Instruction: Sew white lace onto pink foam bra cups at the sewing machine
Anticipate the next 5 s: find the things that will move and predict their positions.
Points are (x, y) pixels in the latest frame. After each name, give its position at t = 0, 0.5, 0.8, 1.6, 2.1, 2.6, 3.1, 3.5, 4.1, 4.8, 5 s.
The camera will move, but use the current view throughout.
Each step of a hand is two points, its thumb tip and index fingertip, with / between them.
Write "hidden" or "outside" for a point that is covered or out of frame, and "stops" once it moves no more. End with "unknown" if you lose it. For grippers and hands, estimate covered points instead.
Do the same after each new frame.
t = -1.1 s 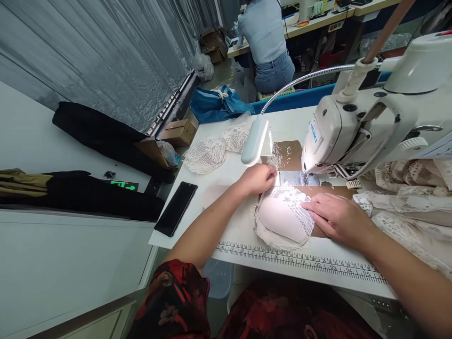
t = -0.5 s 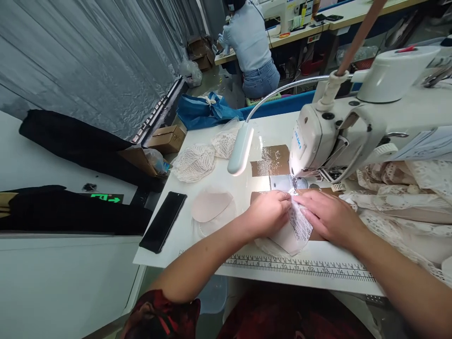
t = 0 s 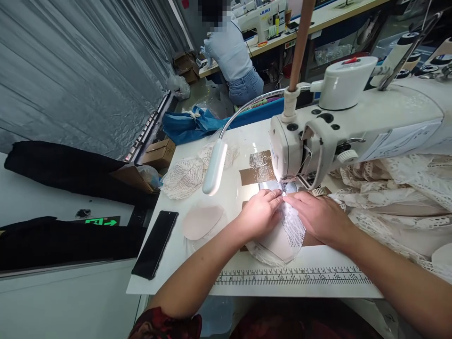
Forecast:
pink foam bra cup with white lace: (277, 231) (269, 218) (264, 213) (261, 213) (261, 212) (260, 211) (262, 211) (259, 201) (257, 192) (260, 199) (265, 212)
left hand: (281, 212)/(284, 199) (272, 206)/(282, 193) (281, 211)/(280, 203) (280, 223)/(286, 216) (281, 224)/(287, 221) (282, 220)/(288, 212) (276, 214)/(285, 201) (271, 205)/(282, 192) (271, 200)/(283, 193) (268, 200)/(268, 193) (270, 203)/(266, 203)
right hand: (303, 206)/(287, 199) (301, 204)/(287, 199) (302, 208)/(290, 206) (303, 222)/(293, 225) (305, 222)/(295, 227) (303, 221)/(293, 223) (303, 219)/(294, 222) (303, 209)/(289, 203) (304, 204)/(285, 194) (306, 203)/(288, 197) (307, 203)/(292, 200)

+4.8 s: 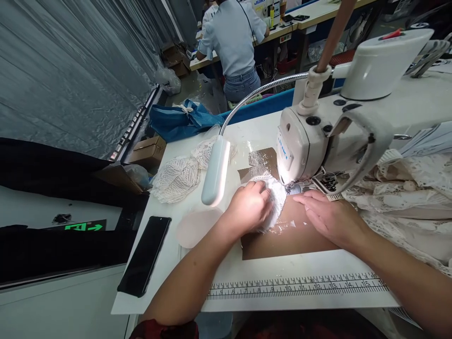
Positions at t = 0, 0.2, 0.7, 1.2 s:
pink foam bra cup with white lace: (263, 202) (268, 215) stops
left hand: (272, 202)/(271, 195) (274, 206)/(269, 206) (289, 220)/(290, 204) (288, 218)/(287, 198)

